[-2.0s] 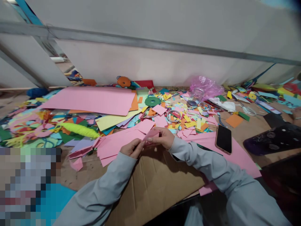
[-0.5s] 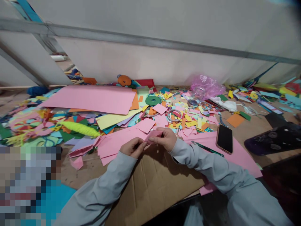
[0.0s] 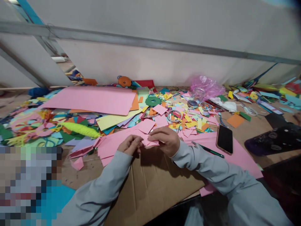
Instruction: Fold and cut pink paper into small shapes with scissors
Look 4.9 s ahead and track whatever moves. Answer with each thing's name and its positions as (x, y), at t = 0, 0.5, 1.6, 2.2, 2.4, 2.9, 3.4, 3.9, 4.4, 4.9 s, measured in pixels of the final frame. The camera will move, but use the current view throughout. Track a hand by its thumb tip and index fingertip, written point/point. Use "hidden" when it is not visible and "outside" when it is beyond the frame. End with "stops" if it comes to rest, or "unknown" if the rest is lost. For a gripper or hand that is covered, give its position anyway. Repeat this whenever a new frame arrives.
small folded pink paper: (149, 141) (143, 140) (144, 141) (143, 141) (143, 142) (144, 141) (140, 139) (145, 138) (149, 140) (151, 137)
left hand: (142, 136)/(141, 140) (142, 138)/(139, 142) (148, 143)/(146, 141) (147, 142)/(146, 141) (147, 143)/(146, 143) (147, 143)/(146, 143) (146, 141)/(142, 143) (149, 146)/(148, 144) (146, 146)/(149, 145) (147, 143)/(147, 143)
right hand: (152, 140)/(148, 141) (148, 146)/(146, 143) (149, 143)/(150, 142) (148, 143)/(152, 145) (146, 144)/(151, 147) (146, 144)/(152, 147) (147, 149)/(142, 141) (147, 145)/(149, 144) (148, 146)/(150, 139) (148, 142)/(152, 138)

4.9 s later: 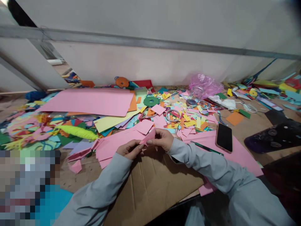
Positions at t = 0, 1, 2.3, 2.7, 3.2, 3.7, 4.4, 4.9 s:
small folded pink paper: (149, 137) (148, 140) (144, 141) (141, 142) (139, 141) (143, 146) stops
left hand: (145, 144)/(145, 144) (145, 142)/(143, 149) (144, 143)/(143, 149) (139, 139)/(137, 143) (135, 136)/(133, 141) (143, 140)/(139, 145) stops
right hand: (146, 144)/(150, 139) (145, 145)/(149, 142) (142, 147)/(148, 148) (141, 148)/(149, 150) (149, 141)/(149, 142) (146, 151)/(142, 152) (143, 154)/(142, 153) (144, 149)/(146, 148)

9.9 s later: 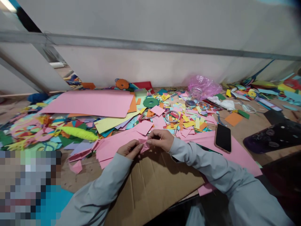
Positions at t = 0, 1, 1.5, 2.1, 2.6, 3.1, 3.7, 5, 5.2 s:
left hand: (144, 144)/(140, 151) (142, 144)/(140, 151) (143, 144)/(140, 151) (142, 142)/(138, 150) (144, 144)/(144, 149) (146, 145)/(147, 149) (145, 144)/(142, 148) (145, 145)/(142, 145) (146, 146)/(144, 145)

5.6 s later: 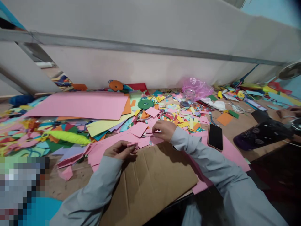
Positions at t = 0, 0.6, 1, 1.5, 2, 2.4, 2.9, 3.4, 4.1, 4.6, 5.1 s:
small folded pink paper: (133, 145) (135, 145) (139, 144) (138, 145) (138, 144) (134, 144) stops
small metal scissors: (153, 132) (153, 136) (147, 132) (146, 141) (145, 141) (142, 137) (145, 137) (145, 136) (146, 138) stops
right hand: (154, 134)/(153, 132) (159, 133)/(156, 131) (144, 141)/(145, 135) (138, 149)/(144, 146) (138, 148)/(144, 146) (143, 138)/(142, 140) (145, 143)/(144, 138) (146, 140)/(144, 136) (145, 141)/(144, 139) stops

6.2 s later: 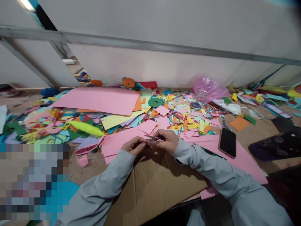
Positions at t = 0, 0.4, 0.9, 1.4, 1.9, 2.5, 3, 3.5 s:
small folded pink paper: (149, 143) (147, 143) (126, 140) (100, 137) hidden hidden hidden hidden
small metal scissors: (155, 139) (154, 141) (156, 143) (165, 125) (159, 133) (172, 124) stops
long pink paper strip: (124, 138) (124, 138) (124, 138) (124, 138) (124, 138) (132, 138) (128, 133) (126, 132)
right hand: (149, 144)/(154, 142) (150, 147)/(153, 144) (152, 147)/(154, 146) (163, 128)/(162, 125) (158, 135)/(155, 131) (154, 136)/(154, 138) (154, 143)/(152, 144) (154, 135)/(156, 134)

